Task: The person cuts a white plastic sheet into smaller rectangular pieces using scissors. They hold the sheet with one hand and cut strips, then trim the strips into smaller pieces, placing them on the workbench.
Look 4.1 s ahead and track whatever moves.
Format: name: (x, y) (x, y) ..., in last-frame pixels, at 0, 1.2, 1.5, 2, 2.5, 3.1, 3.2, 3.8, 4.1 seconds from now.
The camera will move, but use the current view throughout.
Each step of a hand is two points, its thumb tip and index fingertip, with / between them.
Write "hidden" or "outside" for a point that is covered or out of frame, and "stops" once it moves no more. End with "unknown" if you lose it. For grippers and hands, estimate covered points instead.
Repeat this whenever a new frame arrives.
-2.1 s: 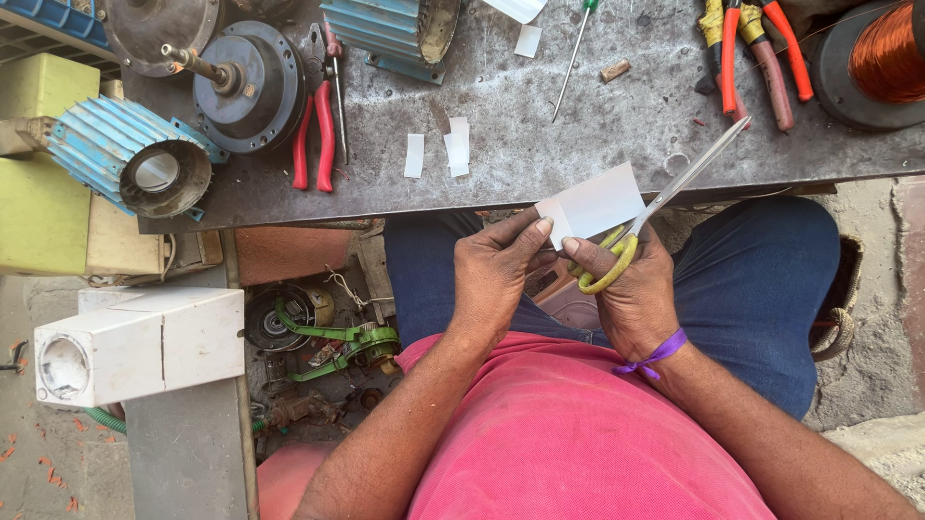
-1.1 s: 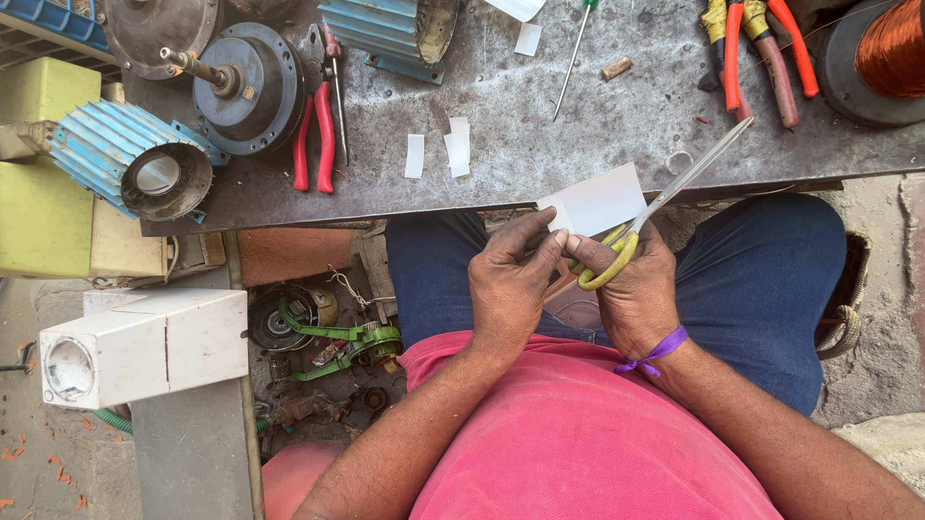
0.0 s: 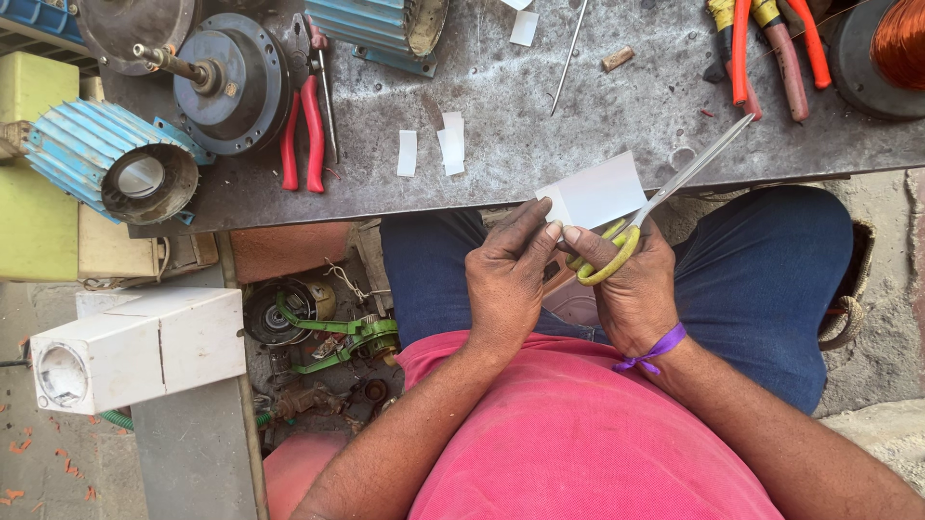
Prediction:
scissors with yellow-green handles: (647, 209) (582, 271) (583, 267) (584, 256) (584, 250) (639, 206) (647, 205) stops
white plastic sheet: (593, 194) (580, 164) (582, 164) (587, 173) (595, 181) (591, 171) stops
small white plastic strip: (554, 207) (537, 178) (541, 178) (550, 185) (559, 193) (567, 267) (567, 277) (566, 288) (565, 288)
left hand: (557, 227)/(551, 202) (541, 197)/(531, 169) (543, 197)/(535, 169) (552, 205)/(545, 177) (558, 211)/(551, 182) (559, 279)/(566, 252) (559, 288)/(568, 262) (559, 300)/(568, 273) (559, 302)/(571, 273)
right hand: (579, 232)/(597, 200) (561, 307)/(554, 261) (563, 307)/(557, 271) (561, 287)/(558, 255) (561, 282)/(561, 257) (589, 260)/(603, 209) (586, 261)/(605, 216) (589, 268)/(604, 227) (589, 269)/(604, 226)

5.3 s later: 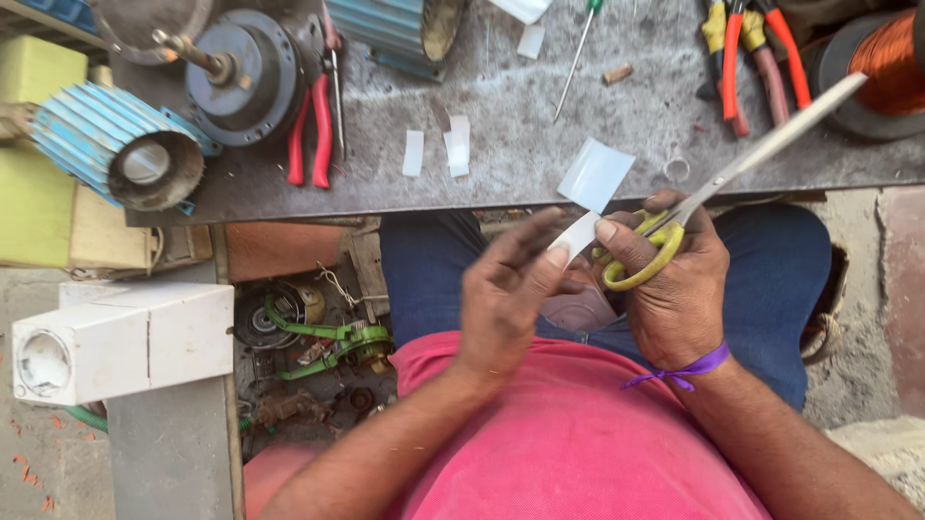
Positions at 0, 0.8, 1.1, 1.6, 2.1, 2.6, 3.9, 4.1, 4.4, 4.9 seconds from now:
scissors with yellow-green handles: (688, 205) (644, 204) (674, 214) (628, 257) (604, 319) (603, 322) (670, 175) (690, 178) (664, 209) (671, 220)
white plastic sheet: (597, 175) (597, 175) (597, 175) (597, 175) (597, 175) (597, 175) (625, 165) (625, 168) (587, 211) (598, 217)
small white plastic strip: (574, 238) (556, 256) (568, 232) (559, 231) (546, 266) (546, 267) (418, 150) (490, 213) (564, 228) (566, 224)
left hand: (562, 252)/(561, 212) (554, 256)/(559, 260) (560, 224)/(583, 225) (559, 231)/(566, 241) (546, 261)/(532, 293) (547, 262)/(542, 294) (427, 145)/(417, 139) (478, 200)/(479, 191) (556, 222)/(559, 211) (559, 222)/(559, 208)
right hand: (613, 227)/(648, 199) (589, 262)/(604, 220) (594, 251)/(625, 217) (580, 303)/(591, 269) (590, 364)/(583, 333) (592, 370)/(586, 335) (623, 187)/(663, 155) (619, 199)/(642, 183) (593, 236)/(606, 209) (593, 242)/(619, 204)

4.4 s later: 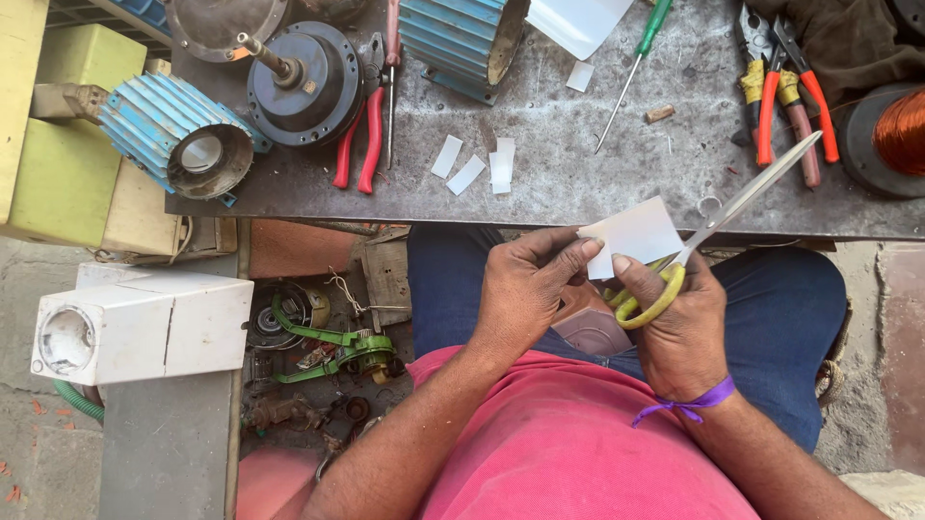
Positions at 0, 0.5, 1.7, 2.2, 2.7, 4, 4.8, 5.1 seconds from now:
scissors with yellow-green handles: (694, 243) (700, 254) (682, 249) (676, 250) (677, 253) (606, 299) (619, 277) (685, 216)
white plastic sheet: (632, 237) (640, 242) (626, 238) (623, 239) (625, 236) (616, 198) stops
small white plastic strip: (596, 253) (598, 249) (589, 246) (588, 245) (593, 242) (581, 208) (591, 215) (594, 249)
left hand: (590, 246)/(591, 236) (594, 246)/(592, 234) (579, 249)/(579, 233) (584, 251)/(574, 235) (592, 266)/(585, 234) (583, 230)/(572, 197) (590, 238)/(580, 203) (586, 269)/(587, 235)
right hand: (624, 263)/(636, 238) (624, 268)/(650, 235) (609, 272)/(631, 234) (607, 268)/(628, 236) (611, 266)/(624, 239) (583, 335)/(579, 309) (593, 300)/(591, 288) (624, 249)/(646, 210)

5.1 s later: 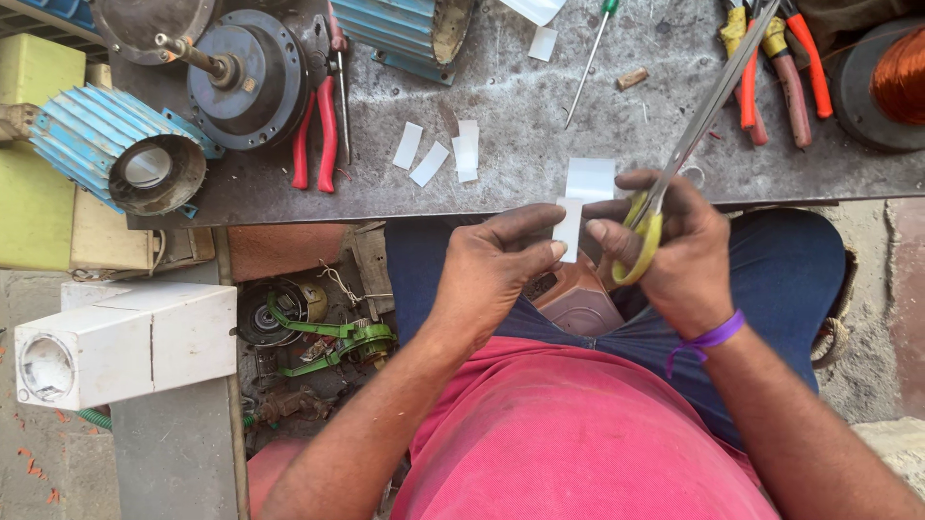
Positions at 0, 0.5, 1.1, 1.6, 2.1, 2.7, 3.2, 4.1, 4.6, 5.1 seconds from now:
scissors with yellow-green handles: (661, 188) (684, 206) (630, 298) (605, 308) (608, 306) (634, 133) (639, 153) (650, 213) stops
white plastic sheet: (590, 179) (590, 179) (590, 179) (590, 179) (590, 179) (590, 179) (585, 205) (587, 248) stops
small white plastic strip: (568, 230) (575, 262) (559, 250) (549, 245) (551, 243) (441, 155) (503, 204) (565, 247) stops
left hand: (560, 253)/(560, 216) (559, 267)/(566, 232) (547, 250)/(559, 248) (538, 242)/(552, 238) (541, 244)/(551, 240) (441, 151)/(434, 139) (502, 210)/(499, 188) (565, 238)/(568, 231) (562, 250)/(565, 239) (556, 250)/(562, 239)
right hand: (598, 228)/(620, 184) (602, 245)/(636, 210) (610, 344)/(599, 307) (593, 363)/(588, 330) (600, 353)/(590, 331) (610, 163)/(644, 127) (599, 203)/(620, 158) (587, 267)/(602, 236) stops

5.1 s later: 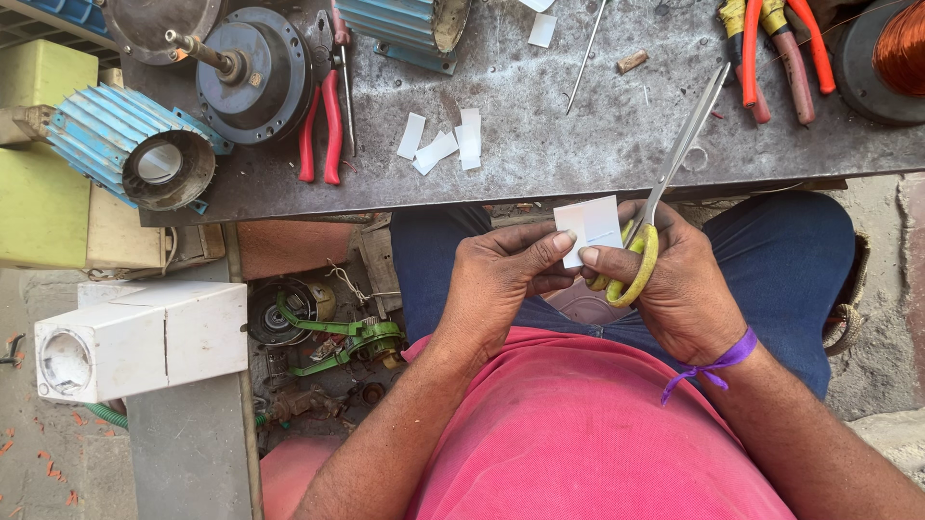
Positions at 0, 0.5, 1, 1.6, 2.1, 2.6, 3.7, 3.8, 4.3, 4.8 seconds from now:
scissors with yellow-green handles: (655, 196) (652, 200) (652, 200) (739, 177) (654, 206) (658, 205) (662, 206) (662, 205) (661, 205) (614, 272)
white plastic sheet: (590, 230) (587, 231) (586, 232) (583, 236) (587, 234) (589, 234) (592, 231) (591, 232) (588, 228) (557, 165)
small white plastic strip: (571, 237) (570, 237) (570, 238) (566, 239) (572, 238) (574, 238) (575, 236) (575, 237) (574, 233) (548, 171)
left hand: (560, 240)/(566, 230) (558, 240)/(564, 229) (562, 244)/(555, 216) (564, 257)/(565, 230) (567, 255)/(567, 227) (563, 249)/(567, 228) (567, 256)/(569, 230) (568, 258)/(569, 229) (566, 255)/(567, 228) (544, 189)/(540, 160)
right hand: (593, 252)/(604, 224) (590, 253)/(607, 220) (588, 254)/(601, 224) (672, 188)/(692, 178) (588, 256)/(611, 218) (593, 255)/(613, 224) (592, 256)/(620, 218) (592, 257)/(620, 219) (592, 252)/(619, 217) (586, 313)/(587, 285)

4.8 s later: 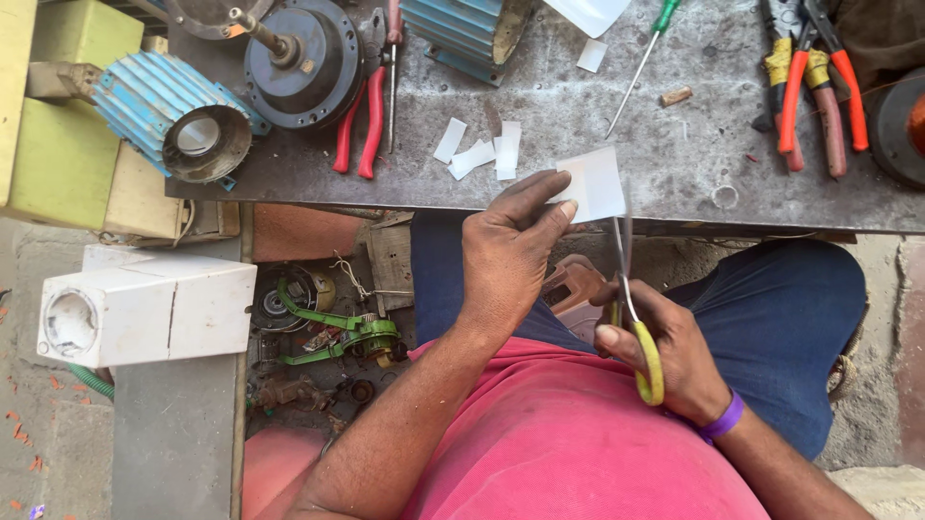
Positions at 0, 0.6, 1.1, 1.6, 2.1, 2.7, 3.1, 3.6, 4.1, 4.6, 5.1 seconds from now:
scissors with yellow-green handles: (627, 293) (618, 285) (613, 277) (618, 259) (646, 244) (724, 225) (686, 270) (620, 320) (619, 319) (664, 231) (709, 151)
white plastic sheet: (591, 185) (603, 178) (607, 176) (619, 186) (669, 158) (669, 158) (669, 158) (669, 158) (669, 158) (669, 158) (661, 176)
small white plastic strip: (574, 189) (581, 184) (585, 183) (596, 191) (589, 213) (603, 272) (582, 266) (575, 253) (572, 252) (544, 222) (446, 184)
left hand: (570, 207)/(567, 178) (581, 206)/(574, 176) (583, 202)/(578, 172) (595, 210)/(587, 181) (590, 228)/(585, 201) (598, 285)/(596, 243) (576, 263)/(586, 267) (563, 255)/(574, 252) (563, 255)/(575, 252) (537, 228)/(543, 224) (457, 178)/(436, 131)
right hand: (598, 331)/(599, 303) (586, 316)/(583, 285) (589, 313)/(587, 286) (593, 282)/(592, 264) (609, 261)/(617, 242) (634, 266)/(671, 230) (633, 307)/(635, 284) (602, 376)/(599, 341) (601, 367)/(597, 346) (625, 265)/(657, 228) (665, 182)/(707, 154)

